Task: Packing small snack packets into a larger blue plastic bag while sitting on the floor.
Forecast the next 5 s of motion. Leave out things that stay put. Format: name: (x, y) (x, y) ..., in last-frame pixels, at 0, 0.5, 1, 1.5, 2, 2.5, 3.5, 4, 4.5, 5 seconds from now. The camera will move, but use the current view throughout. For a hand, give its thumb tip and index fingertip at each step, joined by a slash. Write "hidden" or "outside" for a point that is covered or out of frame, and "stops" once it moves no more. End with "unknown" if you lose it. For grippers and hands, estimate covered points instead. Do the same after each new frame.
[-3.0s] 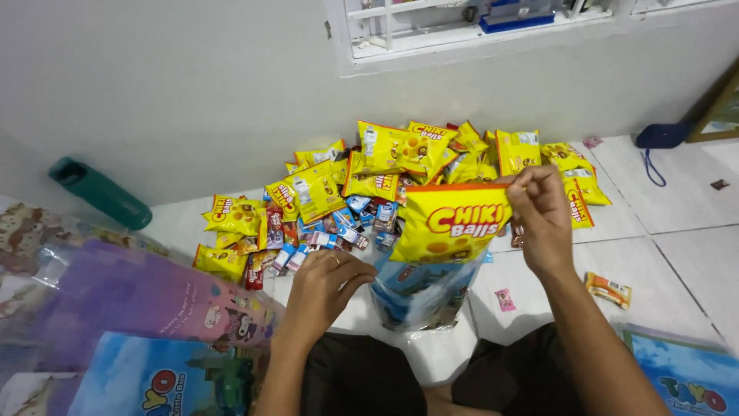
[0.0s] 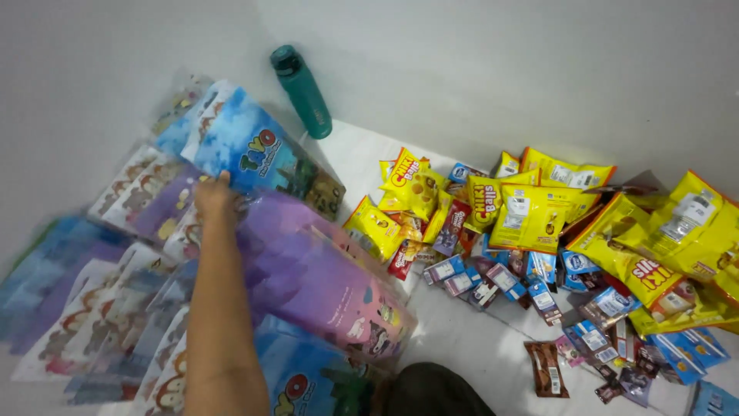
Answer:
blue Tayo plastic bag: (261, 156) (340, 203) stops
blue Tayo plastic bag: outside outside outside outside outside outside (625, 406) (633, 412) outside outside
left hand: (227, 171)/(226, 179) (250, 167)/(220, 144) (573, 389)/(583, 358) outside outside outside (532, 401)/(528, 384) outside outside (522, 297)/(539, 282)

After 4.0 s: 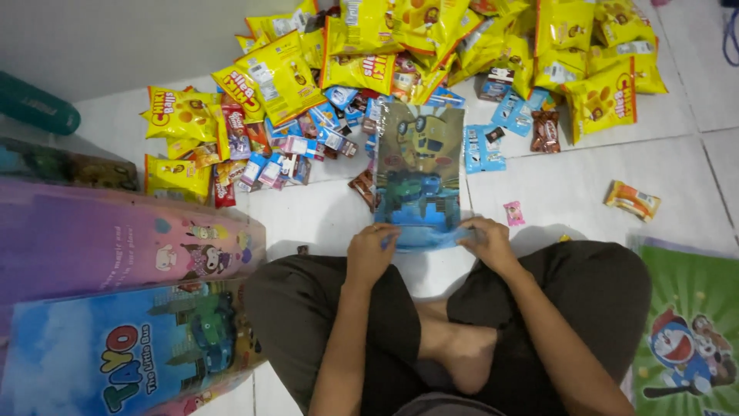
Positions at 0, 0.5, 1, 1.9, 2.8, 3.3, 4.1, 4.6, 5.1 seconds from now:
blue Tayo plastic bag: (419, 176) (427, 173) (432, 166) (434, 181) (433, 175) (438, 178) (438, 177) (441, 174) (434, 188)
small blue milk carton: (337, 142) (337, 142) (342, 143) (429, 237) (415, 234) (415, 234) (421, 232) (424, 230) (414, 232)
brown snack packet: (364, 187) (364, 187) (364, 187) (364, 187) (368, 180) (355, 191) (405, 222) (446, 247) (446, 247)
left hand: (393, 236)/(399, 233) (395, 233)/(409, 216) (330, 153)/(332, 132) (417, 243)/(421, 227) (377, 212)/(374, 184) (367, 216)/(361, 191) (443, 258)/(447, 239) (411, 237)/(411, 219) (397, 233)/(398, 224)
right hand: (456, 242)/(461, 227) (456, 240)/(447, 233) (461, 233)/(453, 220) (467, 237)/(456, 232) (453, 259)/(454, 247) (467, 252)/(459, 250) (462, 256)/(461, 255) (451, 256)/(451, 251) (455, 254)/(453, 251)

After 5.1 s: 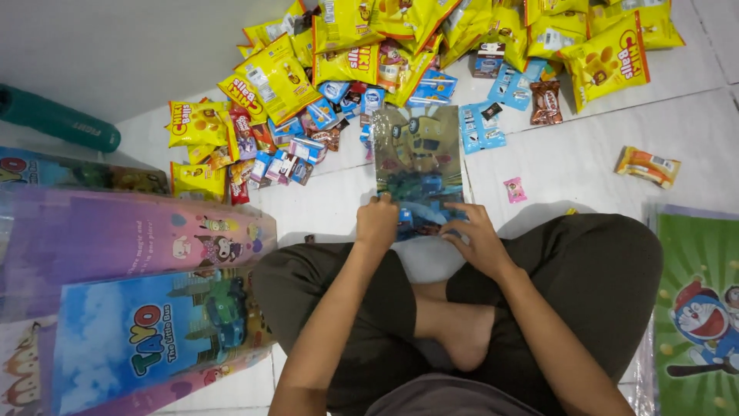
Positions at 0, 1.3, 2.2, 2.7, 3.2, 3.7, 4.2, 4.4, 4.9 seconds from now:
blue Tayo plastic bag: (418, 171) (416, 177) (427, 176) (426, 176) (414, 172) (414, 170) (417, 168) (424, 174) (436, 178)
red and purple snack packet: (244, 134) (244, 134) (235, 131) (253, 166) (407, 221) (418, 223) hidden hidden hidden
left hand: (390, 218)/(391, 210) (417, 234)/(412, 225) (240, 150)/(241, 148) (251, 175)/(246, 180) (394, 212)/(401, 211) (404, 211)/(415, 216) (411, 212)/(417, 201) (322, 164)/(313, 148) (271, 142)/(253, 139)
right hand: (441, 234)/(439, 231) (440, 238)/(444, 208) (444, 228)/(442, 219) (451, 236)/(450, 217) (444, 234)/(446, 214) (445, 233)/(446, 214) (446, 236)/(446, 217) (448, 234)/(448, 215) (457, 236)/(455, 217)

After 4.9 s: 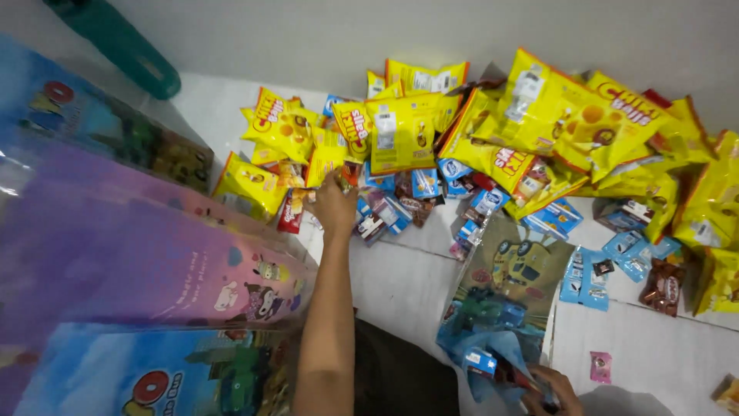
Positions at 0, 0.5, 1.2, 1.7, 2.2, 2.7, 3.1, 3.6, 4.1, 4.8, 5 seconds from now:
blue Tayo plastic bag: (506, 298) (505, 301) (517, 305) (513, 297) (539, 319) (510, 317) (510, 317) (516, 323) (509, 316) stops
red and orange snack packet: (346, 177) (342, 175) (519, 387) (532, 376) (518, 412) stops
small black candy packet: (603, 267) (603, 267) (603, 267) (603, 267) (603, 267) (603, 267) (602, 280) outside hidden hidden hidden
left hand: (357, 189)/(340, 176) (343, 171)/(328, 165) (518, 384)/(521, 372) (524, 387)/(528, 382) (526, 405)/(540, 387) (454, 345)/(455, 323) (460, 327)/(458, 309) (463, 337)/(468, 329) outside/(494, 402) (471, 396)/(464, 396) (472, 394)/(466, 392)
right hand: (524, 392)/(527, 368) (525, 391)/(532, 365) (516, 386)/(532, 365) (515, 382)/(530, 358) (562, 385)/(572, 356) (601, 318)/(598, 301) (599, 289)/(599, 280) outside/(498, 410) (515, 366)/(506, 356) (470, 401)/(496, 379) (486, 395)/(502, 379)

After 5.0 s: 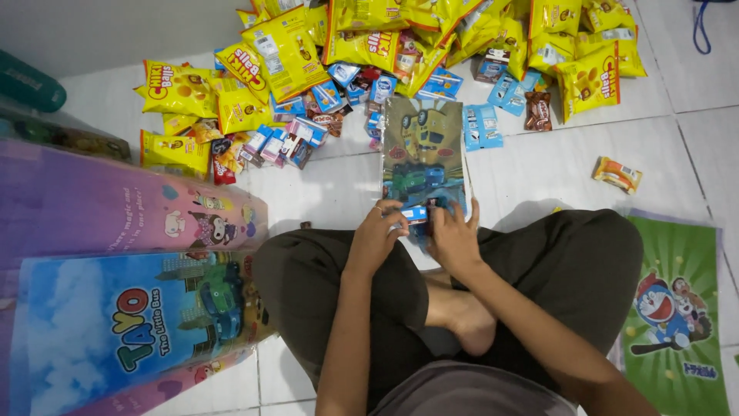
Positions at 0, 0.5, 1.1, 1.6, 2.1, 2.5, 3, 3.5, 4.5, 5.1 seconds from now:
blue Tayo plastic bag: (423, 168) (421, 161) (421, 162) (429, 165) (424, 165) (438, 166) (482, 180) (458, 173) (447, 132) (455, 130)
left hand: (409, 228)/(404, 229) (400, 219)/(396, 219) (404, 217)/(399, 211) (405, 223)/(403, 216) (402, 219)/(402, 215) (383, 208)/(385, 205) (394, 162)/(391, 163) (388, 148)/(382, 137) (436, 206)/(416, 191) (419, 190)/(412, 194)
right hand: (431, 240)/(436, 219) (433, 205)/(430, 202) (440, 200)/(438, 192) (458, 209)/(459, 191) (456, 197)/(458, 196) (480, 194)/(478, 195) (585, 121)/(585, 125) (540, 128)/(547, 123) (453, 219)/(456, 198) (460, 198)/(458, 203)

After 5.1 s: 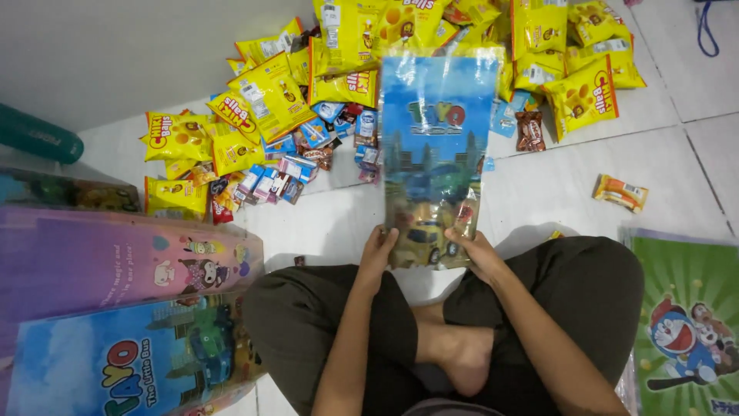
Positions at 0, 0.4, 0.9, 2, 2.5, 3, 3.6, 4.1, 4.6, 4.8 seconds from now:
blue Tayo plastic bag: (435, 159) (422, 178) (422, 178) (428, 187) (423, 189) (419, 188) (414, 191) (405, 194) (401, 183) (402, 203)
left hand: (397, 224)/(395, 226) (422, 244)/(396, 217) (390, 226)/(389, 223) (385, 245)/(380, 234) (400, 248)/(409, 245) (388, 241)/(390, 228) (423, 244)/(381, 231) (411, 250)/(383, 234) (408, 249)/(394, 230) (402, 245)/(393, 236)
right hand: (443, 228)/(444, 232) (431, 269)/(427, 238) (436, 241)/(435, 230) (455, 246)/(470, 217) (442, 248)/(445, 246) (441, 251)/(438, 230) (418, 266)/(435, 236) (437, 253)/(454, 233) (431, 258)/(432, 228) (433, 249)/(435, 240)

